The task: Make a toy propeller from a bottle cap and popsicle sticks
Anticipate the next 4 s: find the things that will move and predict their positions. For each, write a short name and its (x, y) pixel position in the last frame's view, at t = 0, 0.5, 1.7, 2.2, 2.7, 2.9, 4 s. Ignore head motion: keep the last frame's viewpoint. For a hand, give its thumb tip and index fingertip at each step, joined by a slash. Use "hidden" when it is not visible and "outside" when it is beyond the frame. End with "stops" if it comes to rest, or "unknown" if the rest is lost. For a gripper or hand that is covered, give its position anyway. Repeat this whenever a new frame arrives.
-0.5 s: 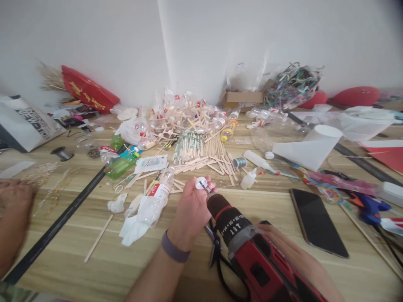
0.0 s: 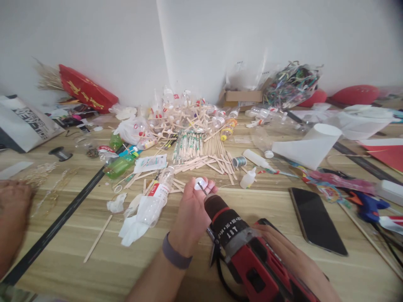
white bottle cap: (200, 184) (199, 184) (207, 186) (200, 182) (189, 177) (196, 179) (199, 182)
red and black cordless drill: (257, 262) (254, 263) (248, 258) (249, 266) (255, 272) (251, 267) (250, 264)
left hand: (195, 178)/(203, 184) (194, 179)/(202, 185) (201, 176)/(214, 187) (192, 172)/(203, 181) (182, 173)/(194, 174) (187, 174)/(200, 175) (191, 176)/(204, 180)

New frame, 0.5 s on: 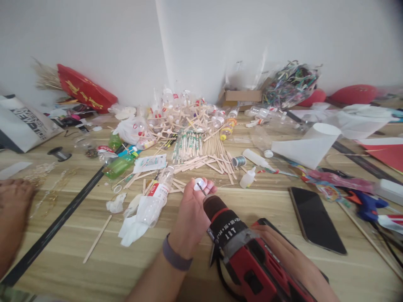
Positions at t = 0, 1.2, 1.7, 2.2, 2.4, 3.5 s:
white bottle cap: (199, 184) (206, 185) (200, 181) (189, 177) (195, 178) (199, 181)
red and black cordless drill: (254, 263) (248, 258) (249, 265) (255, 272) (251, 267) (250, 264)
left hand: (194, 179)/(202, 185) (201, 176)/(214, 187) (191, 172)/(203, 180) (182, 173)/(194, 174) (187, 174)/(200, 175) (191, 176)/(204, 180)

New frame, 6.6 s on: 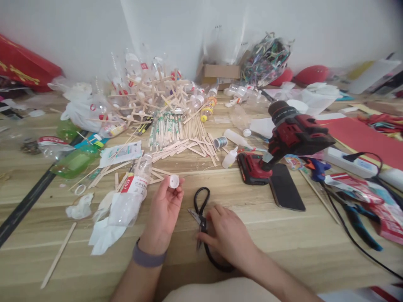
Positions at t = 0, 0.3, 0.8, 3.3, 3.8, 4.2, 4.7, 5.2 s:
white bottle cap: (174, 181) (175, 181) (181, 190) (199, 203) (200, 201) (200, 197) stops
black scissors: (203, 223) (205, 219) (216, 189) (212, 201) (213, 198) stops
left hand: (169, 178)/(173, 180) (170, 176)/(176, 175) (180, 178)/(187, 189) (196, 189)/(194, 204) (202, 193)/(199, 199) (199, 194)/(200, 199) (209, 197)/(205, 192) (207, 195)/(210, 195)
right hand: (200, 233)/(206, 225) (208, 222)/(208, 219) (213, 189)/(213, 196) (201, 201)/(204, 200) (202, 199)/(204, 199) (201, 199)/(204, 203) (203, 199)/(209, 203) (204, 199)/(204, 199)

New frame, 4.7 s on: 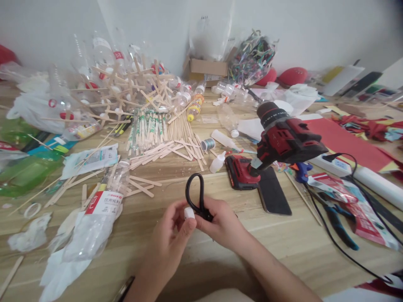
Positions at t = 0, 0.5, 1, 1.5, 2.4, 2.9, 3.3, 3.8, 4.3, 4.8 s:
white bottle cap: (190, 214) (186, 213) (192, 216) (192, 215) (193, 216) (190, 218) (190, 220) (189, 222) (190, 222) (186, 221)
left hand: (193, 214)/(190, 204) (191, 212)/(196, 208) (196, 220)/(199, 207) (192, 213)/(197, 204) (195, 220)/(198, 206) (190, 209)/(196, 220) (188, 210)/(194, 222) (190, 206)/(191, 228) (192, 208)/(193, 229) (187, 207)/(187, 227)
right hand: (187, 215)/(194, 218) (189, 214)/(189, 213) (188, 217)/(190, 219) (192, 212)/(191, 209) (192, 212)/(195, 215) (199, 210)/(206, 216) (198, 213)/(202, 218) (196, 213)/(206, 222) (193, 217)/(199, 218) (190, 213)/(192, 218)

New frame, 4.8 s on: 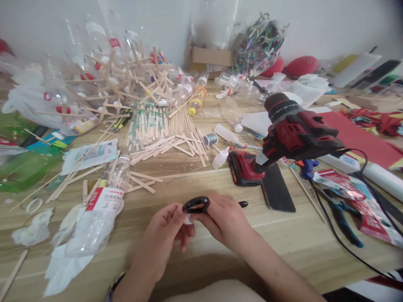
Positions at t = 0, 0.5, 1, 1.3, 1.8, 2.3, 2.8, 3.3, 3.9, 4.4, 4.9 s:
white bottle cap: (188, 218) (187, 216) (187, 209) (187, 209) (188, 216) (189, 216) (188, 212) (191, 213) (189, 218) (193, 219) (192, 221)
black scissors: (205, 208) (200, 209) (202, 207) (203, 207) (206, 209) (206, 210) (207, 209) (212, 209) (209, 216) (211, 214) (212, 218)
left hand: (189, 205)/(189, 224) (189, 203)/(188, 221) (194, 208)/(191, 210) (193, 207)/(192, 209) (185, 201)/(190, 222) (185, 205)/(193, 218) (192, 216)/(192, 205) (194, 220)/(194, 198) (195, 224)/(192, 202) (197, 230)/(193, 208) (195, 230)/(195, 211)
right hand: (192, 211)/(194, 215) (189, 210)/(188, 208) (191, 210)/(191, 213) (193, 209)/(192, 213) (197, 208)/(200, 212) (197, 210)/(198, 213) (196, 211)/(196, 215) (201, 208)/(203, 214) (197, 214)/(195, 214) (201, 214)/(198, 216) (199, 218)/(198, 222)

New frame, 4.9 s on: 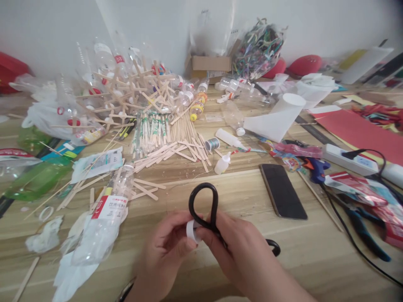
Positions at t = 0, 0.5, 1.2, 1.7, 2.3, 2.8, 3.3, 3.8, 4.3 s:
left hand: (195, 240)/(196, 220) (192, 233)/(193, 221) (198, 236)/(193, 215) (191, 230)/(195, 218) (193, 235)/(191, 210) (188, 231)/(192, 212) (192, 234)/(194, 214) (191, 232)/(191, 218) (195, 236)/(193, 216)
right hand: (200, 227)/(200, 231) (201, 223)/(200, 224) (199, 225)/(198, 226) (201, 222)/(203, 228) (196, 224)/(198, 224) (197, 221)/(200, 223) (196, 224)/(197, 227) (200, 223)/(204, 227) (198, 224)/(198, 223)

